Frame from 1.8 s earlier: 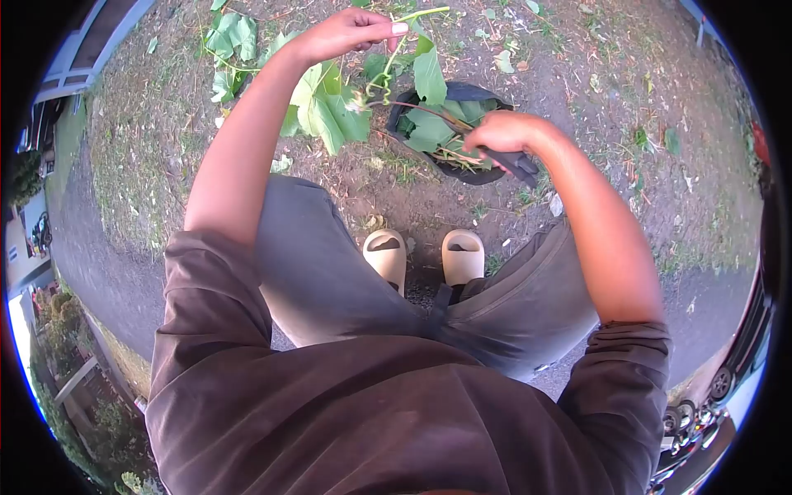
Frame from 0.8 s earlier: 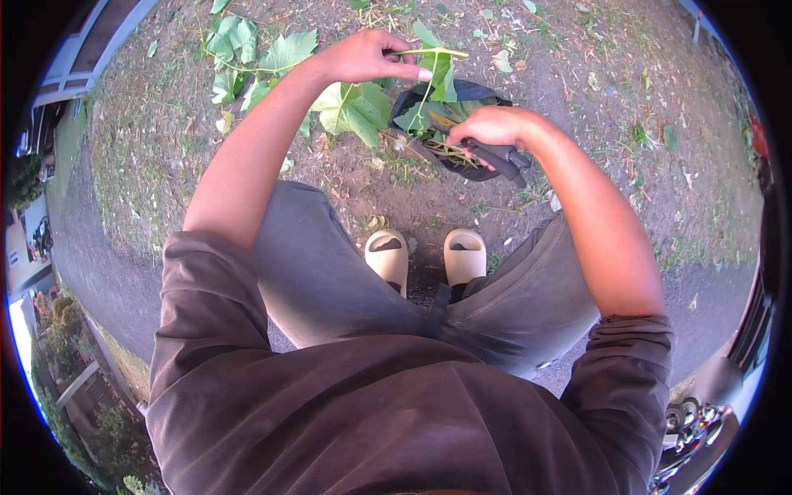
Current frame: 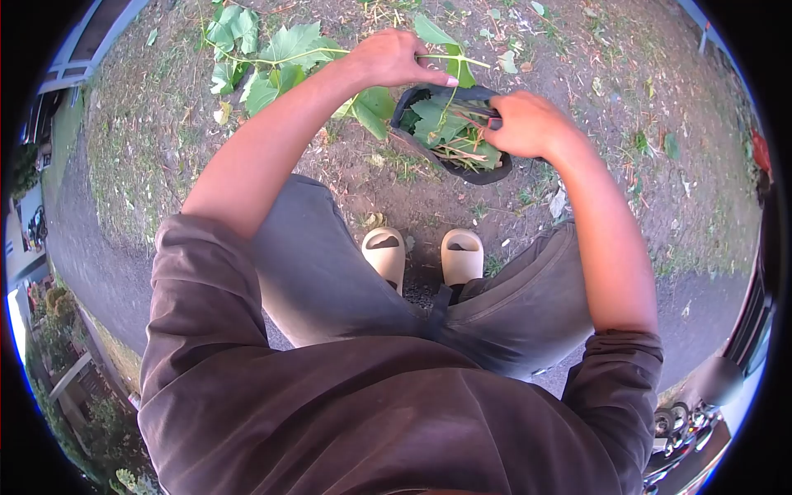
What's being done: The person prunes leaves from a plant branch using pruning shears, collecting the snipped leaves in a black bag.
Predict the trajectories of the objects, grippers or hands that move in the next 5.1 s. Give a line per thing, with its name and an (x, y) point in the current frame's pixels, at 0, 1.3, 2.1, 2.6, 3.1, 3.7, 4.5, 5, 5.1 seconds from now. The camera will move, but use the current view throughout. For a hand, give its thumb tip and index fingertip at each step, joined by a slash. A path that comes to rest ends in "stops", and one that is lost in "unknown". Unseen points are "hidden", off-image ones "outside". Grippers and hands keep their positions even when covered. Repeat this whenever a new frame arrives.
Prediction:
pruning shears with dark handles: (488, 118) (484, 130) (485, 129) (492, 145) (517, 165) (494, 173) (499, 168) (483, 167) (480, 166)
leafy green vine branch: (329, 57) (347, 80) (346, 80) (346, 84) (344, 90) (349, 91) (343, 97) (339, 76) (328, 76)
left hand: (453, 88)/(414, 71) (432, 89)/(437, 92) (432, 87)/(435, 91) (432, 95)/(424, 98) (409, 119)/(405, 120) (417, 141)/(413, 137) (394, 141)/(389, 137) (406, 52)/(402, 59) (409, 34)/(402, 45)
right hand: (491, 135)/(503, 127) (481, 147)/(493, 140) (490, 146)/(502, 139) (469, 130)/(477, 151) (502, 169)/(509, 177) (477, 178)/(495, 180) (497, 179)/(509, 185) (485, 176)/(502, 159) (491, 185)/(510, 167)

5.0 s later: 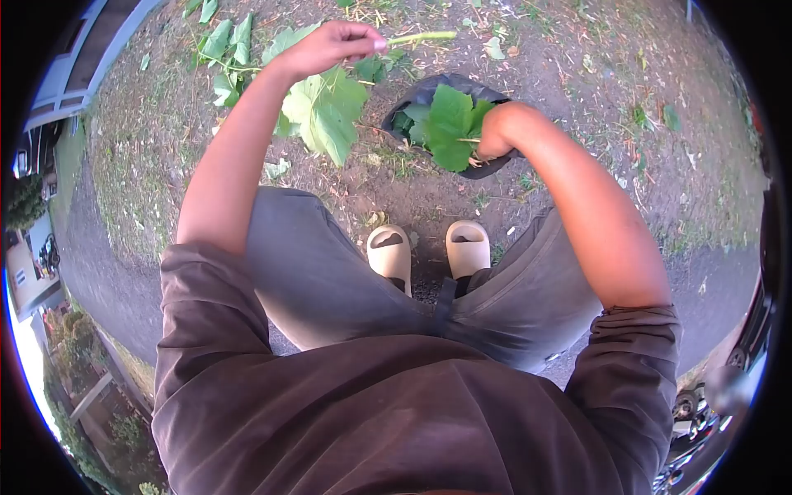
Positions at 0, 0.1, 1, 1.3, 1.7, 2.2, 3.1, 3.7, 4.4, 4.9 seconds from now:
pruning shears with dark handles: (474, 152) (471, 153) (408, 140) (301, 62) (384, 51) (465, 171) (436, 146) (428, 148) (443, 152) (443, 145)
leafy green vine branch: (319, 79) (310, 80) (270, 115) (228, 130) (239, 115) (316, 105) (298, 118) (298, 114) (311, 108) (314, 109)
left hand: (381, 47)/(379, 56) (382, 30)/(378, 42) (341, 52)/(325, 78) (288, 77)/(297, 73) (344, 72)/(352, 75) (398, 92)/(405, 108) (375, 105)/(381, 114) (379, 100)/(383, 111) (357, 101)/(367, 111) (370, 100)/(381, 108)
right hand: (477, 162)/(493, 144) (484, 170)/(503, 151) (367, 116)/(375, 124) (293, 28)/(271, 60) outside/(343, 25) (451, 159)/(448, 171) (421, 135)/(422, 144) (417, 136)/(416, 145) (428, 138)/(432, 146) (434, 133)/(428, 139)

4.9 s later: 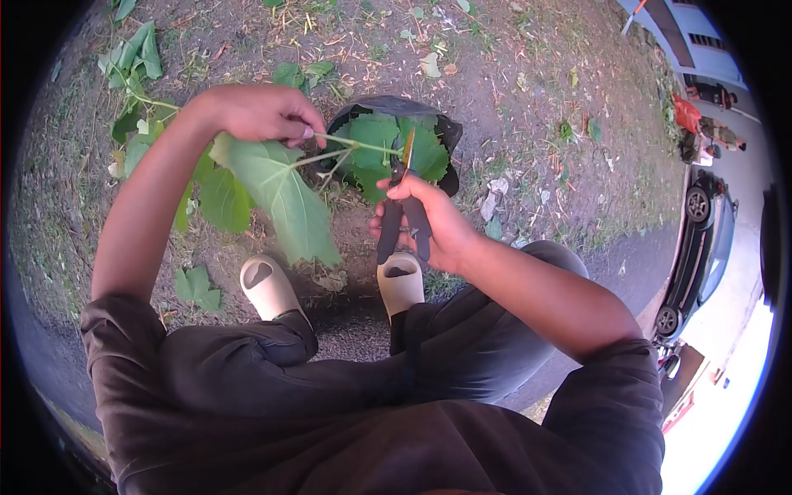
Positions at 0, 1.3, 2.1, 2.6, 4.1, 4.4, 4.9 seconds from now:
pruning shears with dark handles: (401, 198) (409, 206) (407, 244) (406, 227) (413, 233) (488, 205) (444, 190)
leafy green vine branch: (235, 148) (237, 157) (204, 142) (200, 137) (222, 106) (263, 113) (253, 111)
left hand: (308, 137)/(320, 146) (353, 152)/(348, 159) (345, 151)/(357, 142) (341, 173)/(334, 180) (308, 57)/(313, 52) (381, 81)/(374, 46) (345, 184)/(358, 176)
right hand: (393, 187)/(378, 187) (392, 190)/(388, 190) (388, 194)/(385, 192) (383, 204)/(389, 213) (415, 261)/(421, 224) (485, 232)/(499, 207) (449, 212)/(462, 178)

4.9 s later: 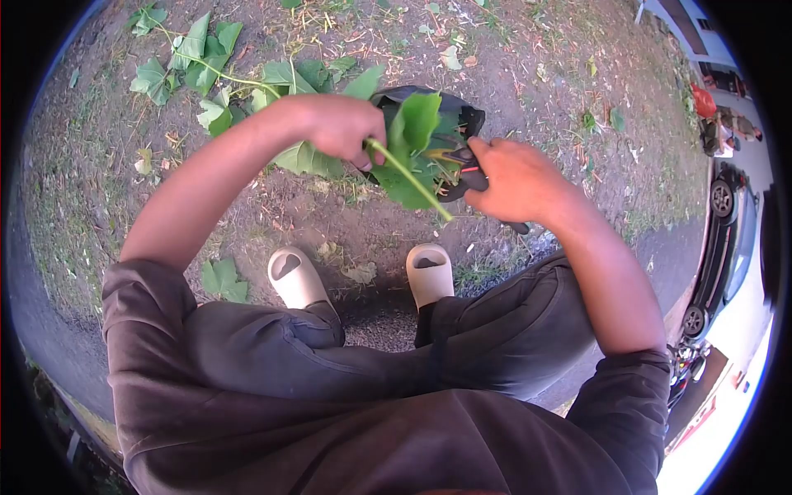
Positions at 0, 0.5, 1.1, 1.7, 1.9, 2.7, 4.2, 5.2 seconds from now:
pruning shears with dark handles: (470, 171) (509, 142) (495, 134) (485, 130) (503, 130) (474, 213) (468, 171) (453, 170)
leafy green vine branch: (280, 99) (288, 99) (277, 101) (275, 99) (272, 104) (273, 116) (253, 156) (271, 162)
left hand: (372, 167)/(385, 160) (369, 136)/(370, 126) (367, 111)/(366, 99) (370, 111)/(361, 102) (380, 105)/(366, 92) (369, 127)/(371, 109) (365, 142)/(348, 153) (399, 137)/(384, 143)
right hand: (476, 192)/(488, 159) (463, 174)/(459, 136) (455, 168)/(452, 144) (447, 162)/(444, 145) (458, 171)/(458, 153) (468, 232)/(477, 201) (454, 179)/(449, 179) (446, 181)/(428, 168)

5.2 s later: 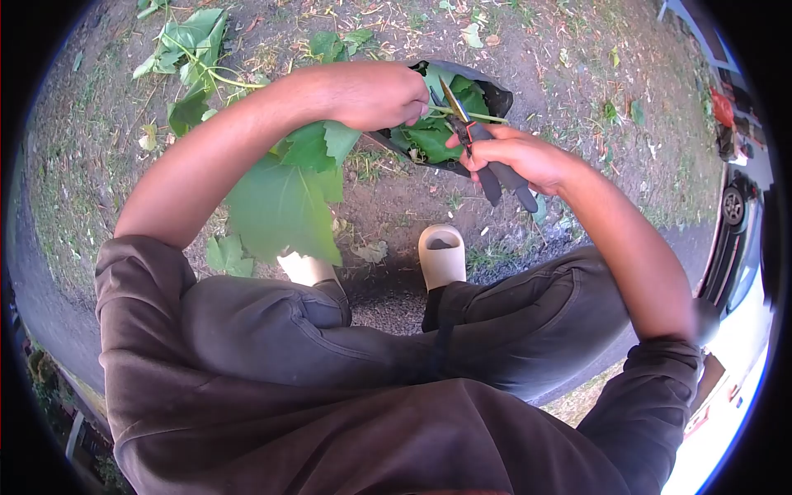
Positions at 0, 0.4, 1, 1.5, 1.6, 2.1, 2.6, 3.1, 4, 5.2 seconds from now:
pruning shears with dark handles: (476, 148) (488, 151) (480, 145) (483, 145) (480, 145) (485, 138) (482, 157) (476, 153) (470, 129) (499, 155)
leafy green vine branch: (280, 134) (284, 128) (261, 125) (288, 125) (294, 125) (297, 107) (288, 138) (291, 136) (303, 120) (272, 94)
left hand: (420, 110)/(403, 116) (402, 106)/(395, 106) (377, 79)/(384, 79) (415, 96)/(405, 98) (417, 98)/(406, 101) (392, 98)/(383, 83) (405, 108)/(389, 111) (413, 121)/(395, 117) (421, 100)/(413, 103) (362, 132)/(346, 107)
right hand: (470, 160)/(449, 146) (472, 161)/(457, 155) (467, 155)/(451, 144) (468, 150)/(449, 137) (469, 163)/(451, 147) (469, 145)/(456, 138) (464, 167)/(449, 151) (448, 157)/(448, 158) (452, 147)/(449, 130) (488, 144)/(480, 161)

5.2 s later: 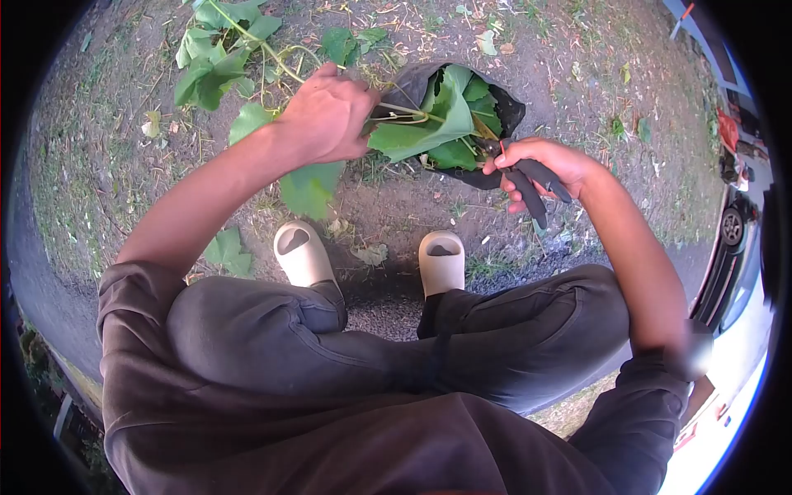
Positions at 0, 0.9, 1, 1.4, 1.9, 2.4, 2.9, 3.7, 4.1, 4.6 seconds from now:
pruning shears with dark handles: (510, 168) (498, 161) (502, 154) (547, 145) (495, 143) (500, 153) (468, 127) (470, 166) (479, 186) (473, 190)
leafy green vine branch: (282, 89) (284, 109) (280, 107) (256, 118) (197, 76) (267, 77) (242, 126) (293, 88) (304, 58) (331, 68)
left hand: (372, 135)/(357, 107) (391, 125)/(362, 122) (383, 119)/(355, 117) (358, 100)/(336, 98) (360, 16)/(297, 32) (402, 64)/(376, 66) (372, 100)/(342, 113) (363, 115)/(375, 104) (382, 119)/(391, 117) (404, 130)/(404, 133)
right hand: (500, 157)/(490, 172) (477, 157)/(472, 158) (482, 156)/(476, 158) (533, 152)/(534, 160) (516, 159)/(521, 144) (519, 189)/(512, 160) (451, 139)/(443, 114) (460, 153)/(443, 152) (469, 179)/(451, 164) (453, 173)/(449, 179)

